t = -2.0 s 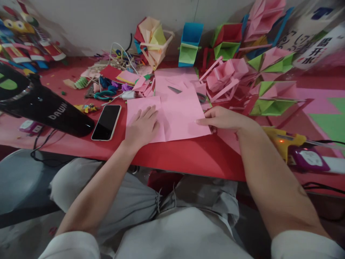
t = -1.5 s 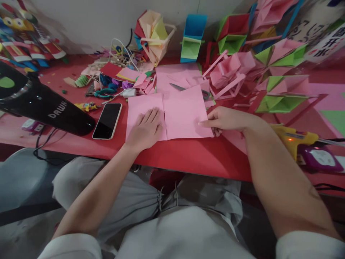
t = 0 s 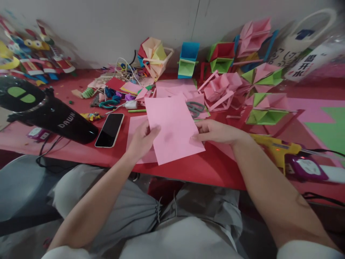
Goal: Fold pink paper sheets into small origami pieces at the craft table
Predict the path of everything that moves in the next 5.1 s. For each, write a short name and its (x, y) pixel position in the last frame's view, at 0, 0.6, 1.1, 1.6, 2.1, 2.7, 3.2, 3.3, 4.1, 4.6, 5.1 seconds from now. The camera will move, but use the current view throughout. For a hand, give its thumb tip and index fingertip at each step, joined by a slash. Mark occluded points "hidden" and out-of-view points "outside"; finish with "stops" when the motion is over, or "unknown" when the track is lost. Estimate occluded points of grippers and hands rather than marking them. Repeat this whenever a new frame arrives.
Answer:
pink paper sheet: (172, 128) (178, 132) (175, 130) (173, 134) (183, 144) (182, 144) (183, 145) (183, 145) (191, 154) (198, 161) (203, 159)
right hand: (192, 140)/(186, 135) (183, 126)/(180, 125) (184, 127)/(174, 109) (172, 141)/(169, 115) (174, 128)/(176, 110) (174, 125)/(176, 111) (174, 126)/(178, 109) (175, 125)/(177, 112) (187, 117)/(186, 110) (184, 122)/(177, 111) (183, 118)/(171, 117)

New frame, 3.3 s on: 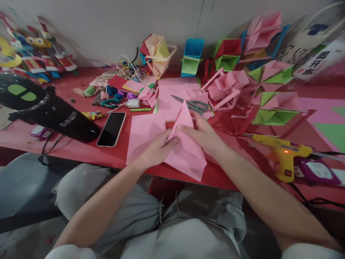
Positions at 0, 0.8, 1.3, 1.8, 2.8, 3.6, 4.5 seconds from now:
pink paper sheet: (187, 146) (194, 156) (203, 164) (208, 162) (177, 137) (182, 131) (183, 129)
left hand: (180, 138)/(182, 140) (188, 149)/(186, 153) (196, 149)/(195, 147) (192, 146)/(190, 137) (171, 131)/(166, 114) (151, 117)/(146, 116) (151, 125)/(149, 118)
right hand: (178, 125)/(180, 111) (192, 117)/(189, 110) (189, 123)/(181, 111) (187, 118)/(175, 117) (182, 125)/(181, 123) (190, 118)/(189, 113) (194, 116)/(194, 112)

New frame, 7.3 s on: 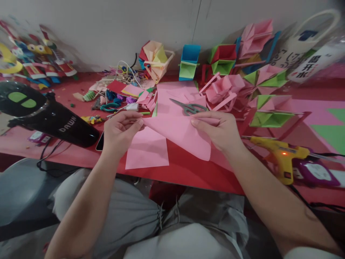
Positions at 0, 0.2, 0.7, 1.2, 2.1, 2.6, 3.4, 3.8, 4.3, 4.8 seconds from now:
left hand: (145, 121)/(141, 116) (143, 119)/(140, 115) (157, 126)/(153, 119) (149, 119)/(148, 125) (136, 113)/(139, 112) (130, 111)/(139, 111) (152, 121)/(152, 125) (150, 119)/(151, 125) (162, 126)/(158, 135) unknown

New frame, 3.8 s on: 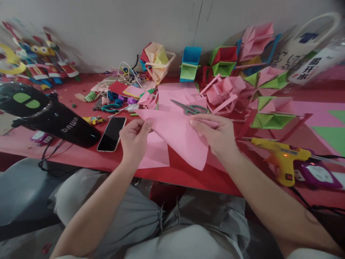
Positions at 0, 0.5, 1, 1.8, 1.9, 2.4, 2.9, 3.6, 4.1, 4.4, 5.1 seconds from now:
pink paper sheet: (179, 133) (181, 133) (181, 129) (183, 127) (183, 127) (185, 129) (186, 126) (184, 125) (179, 120) (175, 122) (168, 145)
left hand: (152, 120)/(152, 126) (164, 127)/(159, 136) unknown
right hand: (191, 122)/(192, 117) (192, 121)/(193, 116) (194, 119)/(196, 114) (196, 117)/(198, 113) (197, 116)/(199, 113) (198, 115)/(200, 112) (200, 114)/(202, 110) (200, 113)/(202, 109) (193, 121)/(195, 115) (190, 125)/(192, 119) (182, 138)/(183, 133)

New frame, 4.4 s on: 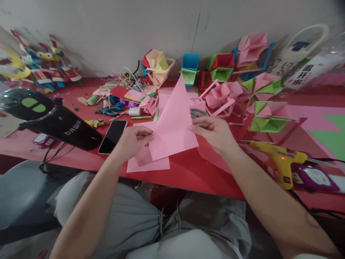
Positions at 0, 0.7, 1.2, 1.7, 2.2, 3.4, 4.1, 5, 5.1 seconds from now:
pink paper sheet: (175, 125) (168, 148) (168, 152) (167, 157) (167, 155) (173, 133) (181, 153) (175, 162) (174, 160)
left hand: (155, 138)/(154, 136) (161, 135)/(155, 138) (156, 131)/(153, 130) (150, 123)/(150, 122) (148, 120)/(152, 124) (157, 130)/(158, 133) (168, 141)/(169, 145) (168, 145)/(169, 150) (164, 142)/(166, 147)
right hand: (189, 128)/(191, 123) (182, 140)/(182, 136) (181, 145)/(181, 142) (179, 150)/(178, 147) (180, 147)/(180, 144) (186, 133)/(189, 127) (187, 129)/(187, 127) (182, 143)/(181, 147) (186, 140)/(186, 143)

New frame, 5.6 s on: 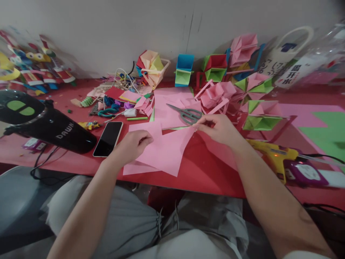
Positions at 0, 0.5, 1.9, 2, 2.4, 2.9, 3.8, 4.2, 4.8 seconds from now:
pink paper sheet: (166, 150) (169, 122) (169, 135) (167, 131) (184, 161) (177, 137) (169, 129) (171, 128) (175, 139)
left hand: (152, 139)/(152, 143) (149, 132)/(150, 131) (160, 135)/(158, 136) (159, 135)/(158, 134) (124, 138)/(162, 143) (168, 144)/(165, 148) (154, 128)/(153, 129) (150, 127)/(150, 130) (149, 129)/(149, 126)
right hand: (193, 126)/(195, 129) (209, 109)/(207, 111) (181, 137)/(180, 132) (184, 130)/(185, 129) (190, 137)/(190, 140) (189, 128)/(186, 121) (182, 132)/(178, 131) (184, 130)/(182, 129) (184, 131)/(185, 132)

